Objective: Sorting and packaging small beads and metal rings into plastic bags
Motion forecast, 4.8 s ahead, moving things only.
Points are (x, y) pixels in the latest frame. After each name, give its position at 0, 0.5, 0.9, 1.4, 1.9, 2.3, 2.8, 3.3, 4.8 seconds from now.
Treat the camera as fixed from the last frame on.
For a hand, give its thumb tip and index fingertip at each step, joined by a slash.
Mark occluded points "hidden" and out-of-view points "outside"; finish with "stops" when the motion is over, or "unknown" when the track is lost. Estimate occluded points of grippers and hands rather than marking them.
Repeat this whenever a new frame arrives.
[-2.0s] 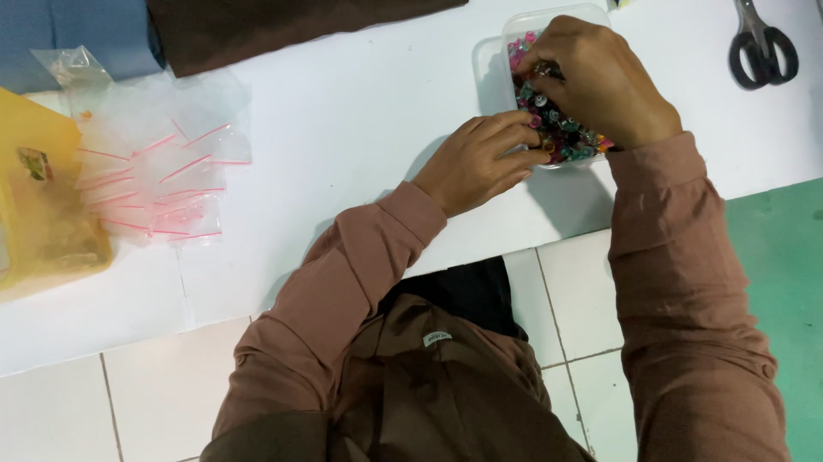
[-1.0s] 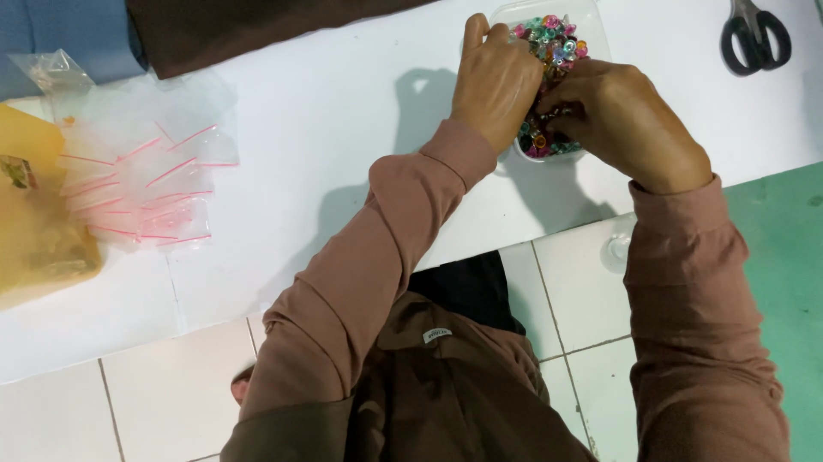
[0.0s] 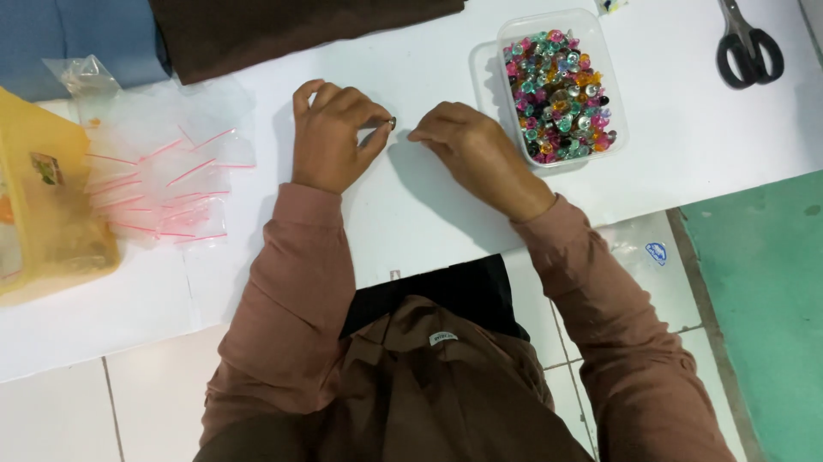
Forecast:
left hand: (387, 122)/(385, 123) (412, 107)/(417, 91) (524, 78)/(523, 69) (508, 63)/(524, 80) (549, 104)/(548, 97) (537, 108)/(540, 114) (559, 91)/(564, 83) (528, 102)/(544, 105) (527, 97)/(537, 79)
right hand: (420, 142)/(411, 133) (507, 86)/(490, 76) (556, 86)/(536, 65) (574, 67)/(571, 51) (590, 125)/(568, 107) (583, 127)/(563, 109) (582, 108)/(576, 88) (586, 97)/(566, 89) (568, 110)/(556, 102)

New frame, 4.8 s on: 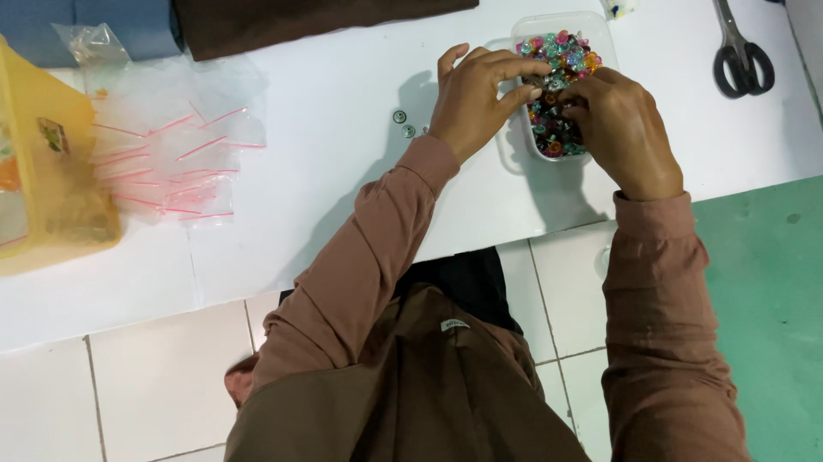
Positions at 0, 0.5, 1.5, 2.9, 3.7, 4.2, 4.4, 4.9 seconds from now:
round silver button: (399, 115) (399, 115) (386, 115) hidden (354, 136) stops
round silver button: hidden (401, 84) hidden hidden (387, 117) stops
left hand: (538, 90)/(549, 73) (404, 92)/(409, 80) (384, 128)/(398, 93) (398, 131)/(385, 125) (379, 107)/(382, 94) (380, 107)/(381, 113) (373, 103)/(369, 115) (370, 103)/(373, 96)
right hand: (575, 106)/(564, 97) (572, 89)/(560, 87) (410, 116)/(390, 103) (398, 126)/(395, 104) (418, 110)/(418, 102) (424, 129)/(418, 117) (414, 107)/(410, 99) (403, 100)/(390, 100)

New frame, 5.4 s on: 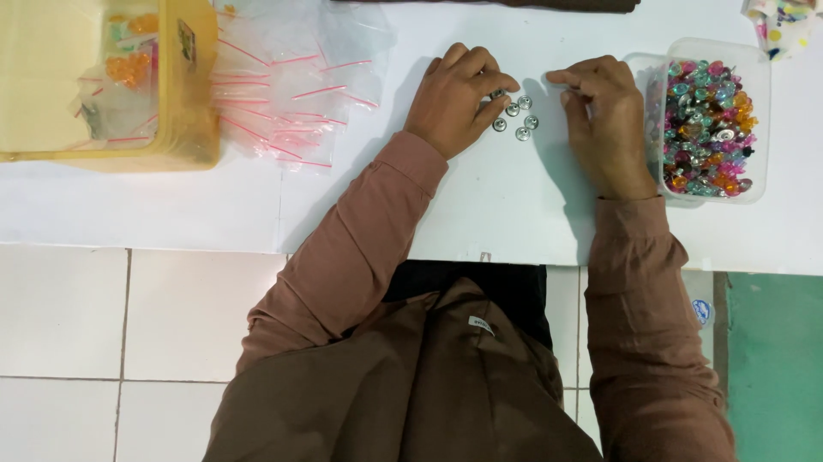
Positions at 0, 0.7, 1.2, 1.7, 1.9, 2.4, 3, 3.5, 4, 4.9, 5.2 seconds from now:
round silver button: (499, 124) (499, 124) (499, 124) (499, 124) (499, 124) (499, 124) (504, 119) (518, 113) (517, 112) hidden hidden
round silver button: (531, 122) (531, 122) (553, 108) (557, 110) (557, 110) hidden hidden hidden hidden hidden hidden
round silver button: (522, 133) (522, 133) (522, 133) (522, 129) (535, 110) hidden hidden hidden hidden hidden hidden
round silver button: (512, 109) (503, 108) (505, 105) (505, 105) (505, 105) (513, 101) (523, 95) (525, 93) (505, 99) hidden hidden
round silver button: (525, 103) (529, 99) (533, 95) (538, 91) hidden hidden hidden hidden hidden hidden hidden
round silver button: (496, 95) (495, 97) (493, 98) (493, 98) (493, 98) (493, 98) (513, 102) (514, 98) (494, 101) hidden hidden
left hand: (507, 98)/(514, 91) (511, 115)/(518, 110) (509, 120)/(522, 100) (476, 120)/(520, 87) (472, 114)/(515, 83) (484, 94)/(510, 83) (479, 92)/(510, 76) (507, 114)/(520, 78) (506, 115)/(518, 90) (512, 107)/(513, 94) (512, 103)/(515, 87)
right hand: (570, 92)/(549, 75) (539, 100)/(529, 90) (533, 104)/(529, 96) (520, 128)/(521, 118) (528, 116)/(527, 96) (527, 114)/(520, 93) (508, 124)/(502, 114) (537, 120)/(535, 77) (536, 115)/(529, 89) (522, 107)/(514, 98) (520, 112)/(512, 99)

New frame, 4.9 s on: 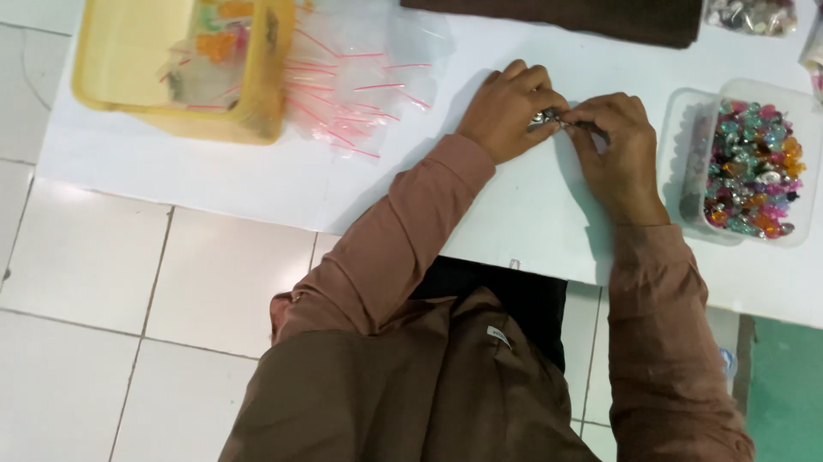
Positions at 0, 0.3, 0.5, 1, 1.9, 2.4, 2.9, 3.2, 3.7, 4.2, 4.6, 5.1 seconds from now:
small clear zip bag with red seal: hidden hidden hidden hidden hidden hidden hidden hidden (337, 70) (345, 67) (417, 34) (533, 34)
left hand: (559, 125)/(562, 112) (559, 122)/(564, 106) (560, 130)/(563, 106) (475, 181)/(473, 141) (342, 93)/(363, 77) (323, 90)/(340, 69) (354, 107)/(362, 103) (354, 108)/(357, 109) (329, 89)/(339, 74) (341, 100)/(350, 77) (346, 98)/(347, 69) (528, 52)/(526, 58)
right hand: (570, 125)/(564, 115) (567, 130)/(561, 116) (563, 132)/(555, 120) (522, 141)/(514, 139) (335, 213)/(330, 181) (347, 172)/(337, 156) (365, 78)/(346, 36) (363, 64)/(355, 64) (370, 87)/(363, 88) (377, 84)/(369, 86) (438, 26)/(435, 34) (558, 44)/(566, 23)

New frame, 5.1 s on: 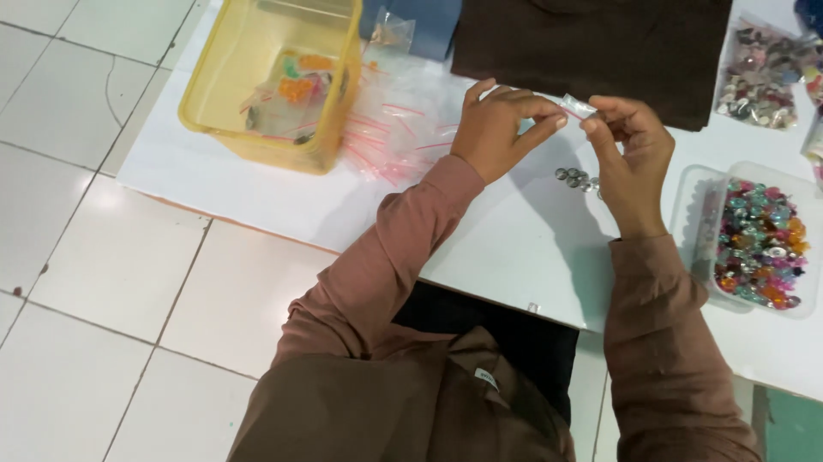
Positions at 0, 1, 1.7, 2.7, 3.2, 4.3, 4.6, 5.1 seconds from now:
small clear zip bag with red seal: (566, 108) (576, 132) (557, 134) (544, 143) (555, 139) (561, 130) (558, 129) (557, 136)
left hand: (561, 121)/(558, 126) (576, 138)/(574, 140) (568, 146)/(554, 142) (534, 130)/(562, 126) (554, 145)/(564, 122) (577, 149)/(577, 115) (574, 150)/(574, 114) (577, 161)/(573, 119)
right hand: (587, 118)/(595, 102) (584, 134)/(592, 120) (576, 140)/(578, 138) (533, 170)/(542, 150) (576, 140)/(566, 137) (573, 178)/(565, 164) (582, 164)/(575, 157) (584, 121)/(574, 112)

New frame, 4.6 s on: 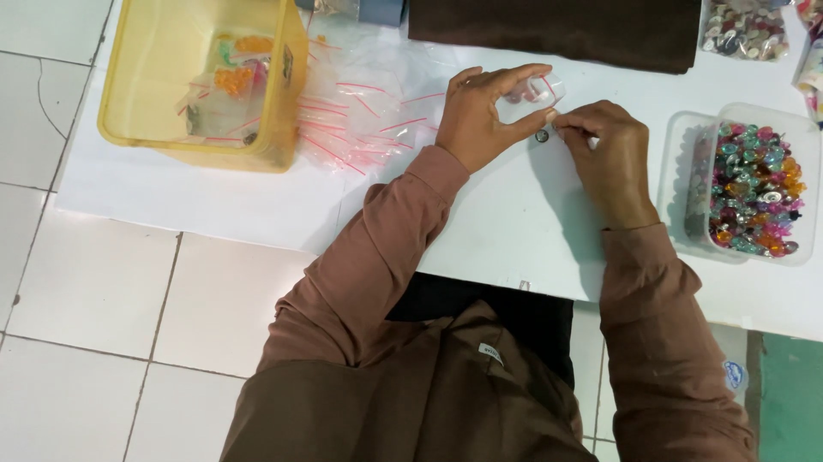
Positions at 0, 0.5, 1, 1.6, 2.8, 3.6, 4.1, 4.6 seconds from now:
right hand: (563, 127)/(554, 121) (560, 83)/(548, 74) (547, 154)/(530, 130) (568, 132)/(561, 129) (545, 181)/(567, 133) (547, 166)/(536, 166) (564, 134)/(558, 129) (560, 85)/(557, 69)

